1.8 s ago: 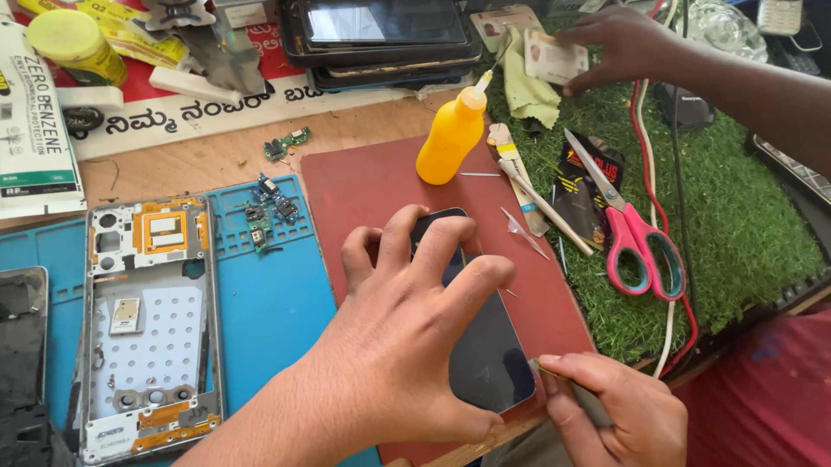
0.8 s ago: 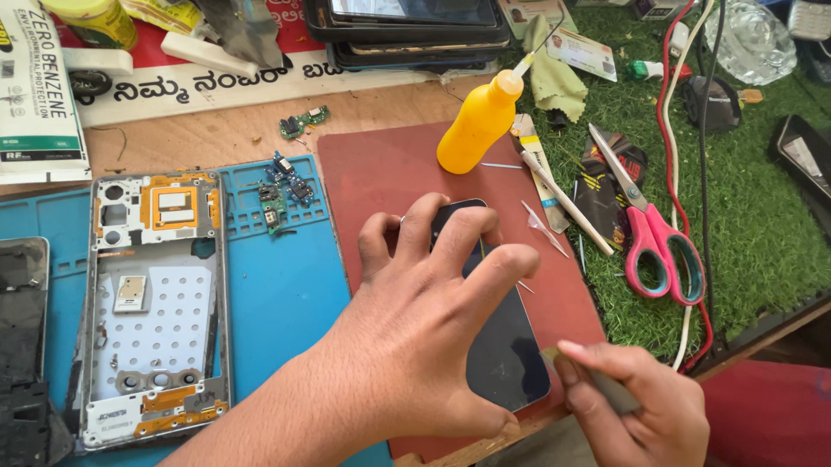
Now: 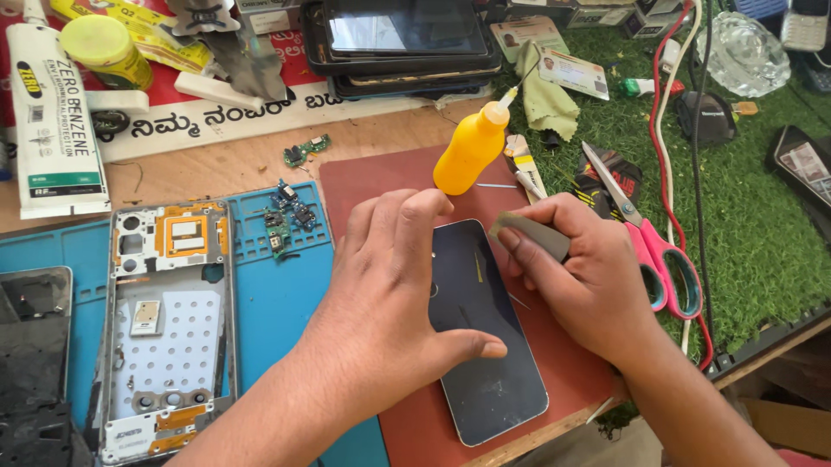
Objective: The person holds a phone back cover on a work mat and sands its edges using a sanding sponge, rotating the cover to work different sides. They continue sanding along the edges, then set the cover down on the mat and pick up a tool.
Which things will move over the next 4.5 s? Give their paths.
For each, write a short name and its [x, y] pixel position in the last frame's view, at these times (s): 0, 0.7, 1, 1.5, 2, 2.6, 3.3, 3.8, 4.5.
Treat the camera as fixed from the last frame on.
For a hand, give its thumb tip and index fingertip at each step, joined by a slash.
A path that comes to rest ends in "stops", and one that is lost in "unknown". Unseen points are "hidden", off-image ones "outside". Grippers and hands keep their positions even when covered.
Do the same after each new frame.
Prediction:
dark blue phone with back cover: [480, 327] [475, 329] [474, 330] [470, 336] [475, 338] [475, 338] [475, 338] [478, 342] [500, 310]
grey and yellow sanding sponge: [532, 235] [529, 232] [527, 233] [527, 238] [528, 237] [544, 237] [577, 217] [556, 341] [646, 321]
left hand: [489, 347]/[444, 204] [487, 350]/[441, 207] [488, 350]/[436, 195] [463, 252]/[406, 197] [478, 291]/[437, 244] [355, 212]/[313, 234] [385, 217]/[359, 227] [459, 259]/[456, 237] [459, 378]/[480, 250]
right hand: [512, 241]/[514, 234] [504, 230]/[510, 225] [504, 232]/[509, 227] [506, 235]/[508, 226] [503, 239]/[507, 233] [520, 237]/[522, 228] [525, 239]/[530, 201] [464, 448]/[531, 310] [591, 376]/[603, 311]

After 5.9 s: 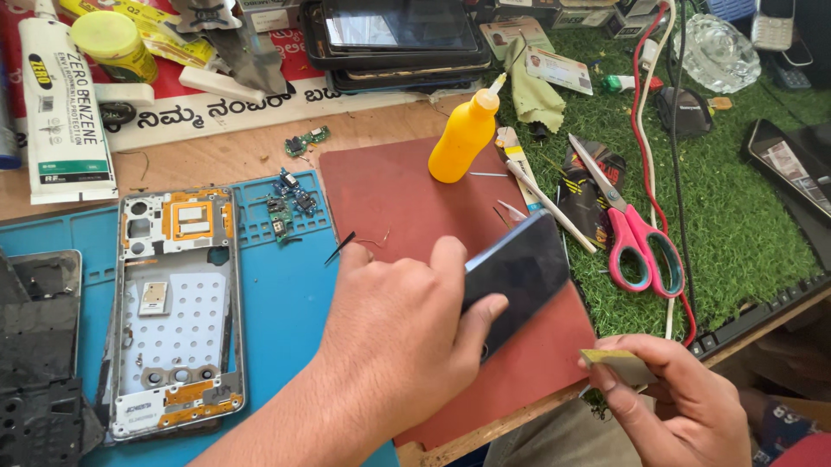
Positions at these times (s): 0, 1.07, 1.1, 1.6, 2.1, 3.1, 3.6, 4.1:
dark blue phone with back cover: [504, 283] [472, 309] [474, 312] [482, 310] [471, 312] [485, 293] [485, 290] [479, 294]
grey and yellow sanding sponge: [619, 367] [585, 355] [584, 355] [568, 324] [578, 314] [571, 296] [566, 298] [559, 300]
left hand: [494, 305]/[445, 289] [471, 382]/[443, 284] [478, 415]/[469, 270] [510, 387]/[488, 240] [452, 431]/[504, 239] [534, 386]/[479, 241] [547, 394]/[468, 231] [537, 385]/[461, 237]
right hand: [605, 380]/[606, 348] [571, 368]/[581, 317] [570, 366]/[579, 316] [556, 340]/[556, 296] [576, 319]/[576, 278] [558, 297]/[563, 256] [542, 298]/[547, 261] [538, 302]/[547, 266]

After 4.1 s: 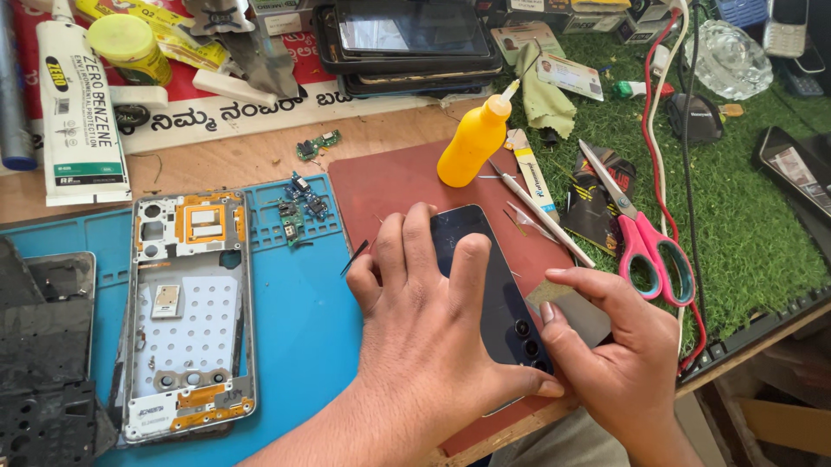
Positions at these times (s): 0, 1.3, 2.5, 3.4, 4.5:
grey and yellow sanding sponge: [571, 309] [567, 320] [574, 298] [560, 291] [553, 302]
left hand: [549, 394]/[474, 244] [533, 380]/[470, 245] [540, 405]/[470, 248] [497, 306]/[499, 291] [513, 418]/[500, 233]
right hand: [549, 310]/[559, 274] [543, 320]/[551, 281] [564, 301]/[579, 258] [562, 307]/[566, 286] [533, 300]/[533, 290]

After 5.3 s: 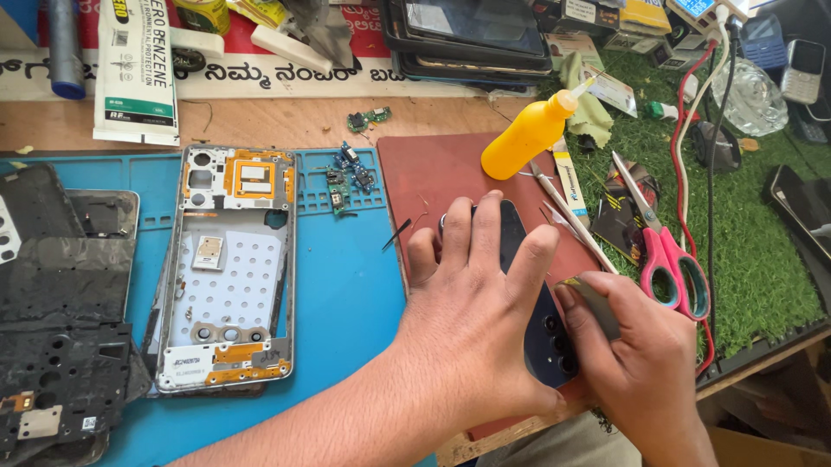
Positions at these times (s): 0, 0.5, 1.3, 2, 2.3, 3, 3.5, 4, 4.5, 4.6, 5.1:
grey and yellow sanding sponge: [592, 304] [593, 304] [590, 303] [589, 293] [581, 300] [587, 291] [587, 285] [592, 277] [608, 311] [610, 321] [614, 344]
left hand: [550, 411]/[545, 230] [553, 406]/[546, 229] [558, 406]/[541, 234] [555, 398]/[552, 232] [555, 398]/[554, 231] [556, 398]/[552, 234] [551, 394]/[553, 232] [552, 404]/[553, 236] [552, 400]/[552, 234] [567, 396]/[550, 236] [580, 383]/[550, 229]
right hand: [568, 296]/[579, 279] [571, 299]/[577, 282] [570, 297]/[574, 279] [561, 288]/[569, 270] [556, 290]/[564, 274] [561, 284]/[567, 270] [560, 279]/[566, 263] [568, 272]/[569, 260] [585, 307]/[585, 297] [588, 317]/[587, 307] [588, 341]/[593, 319]

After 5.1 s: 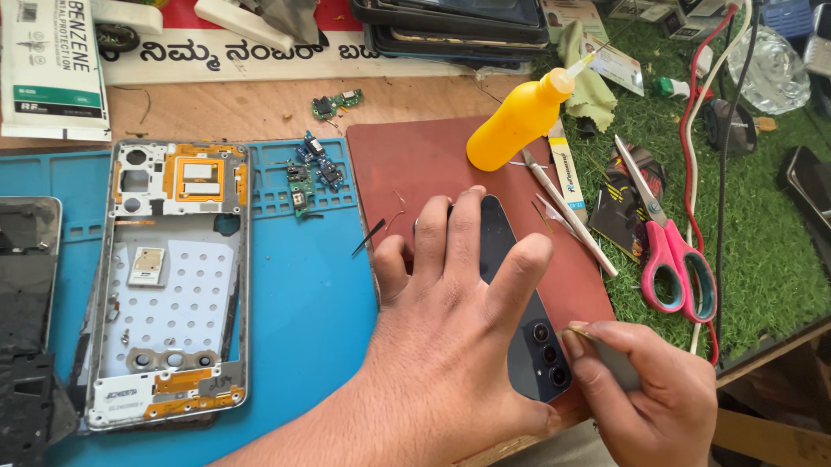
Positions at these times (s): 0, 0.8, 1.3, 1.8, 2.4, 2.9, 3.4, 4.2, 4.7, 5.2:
grey and yellow sanding sponge: [610, 355] [609, 361] [613, 362] [611, 361] [609, 359] [609, 357] [632, 377] [629, 390] [626, 397] [617, 394]
left hand: [570, 411]/[537, 238] [553, 413]/[538, 240] [552, 412]/[538, 241] [553, 413]/[536, 244] [549, 411]/[539, 242] [565, 403]/[538, 241] [537, 417]/[534, 246] [559, 407]/[537, 244] [546, 410]/[537, 244] [554, 410]/[541, 242]
right hand: [582, 352]/[588, 328] [578, 350]/[585, 329] [584, 356]/[592, 331] [577, 350]/[585, 329] [574, 348]/[585, 327] [571, 344]/[583, 328] [604, 374]/[605, 355] [604, 393]/[605, 365] [593, 387]/[600, 362] [587, 383]/[593, 360]

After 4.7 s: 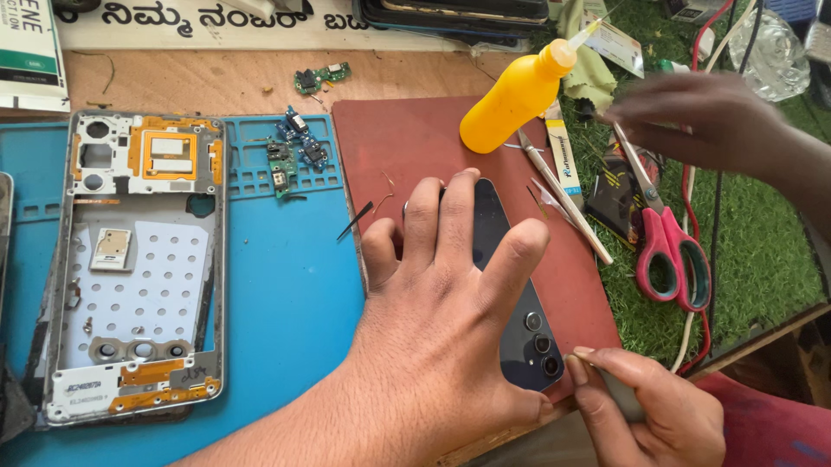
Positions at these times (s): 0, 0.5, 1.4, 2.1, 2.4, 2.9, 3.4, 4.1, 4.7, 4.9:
dark blue phone with back cover: [519, 296] [523, 296] [531, 296] [533, 295] [541, 299] [539, 305] [550, 303] [573, 348] [581, 344] [583, 317]
grey and yellow sanding sponge: [618, 387] [609, 383] [605, 336] [609, 289] [609, 289] [609, 289] [609, 289] [613, 294] [642, 320] [651, 340]
left hand: [539, 402]/[534, 229] [547, 401]/[537, 227] [565, 401]/[542, 231] [548, 410]/[547, 227] [559, 416]/[564, 230] [559, 419]/[568, 226] [563, 424]/[572, 228] outside/[595, 250] outside/[618, 266] [635, 385]/[636, 326]
right hand: [586, 377]/[594, 352] [580, 372]/[586, 349] [595, 340]/[605, 303] outside outside [793, 306]/[776, 296] [645, 328]/[654, 277] [629, 351]/[622, 266] [639, 347]/[663, 321] [651, 356]/[663, 315]

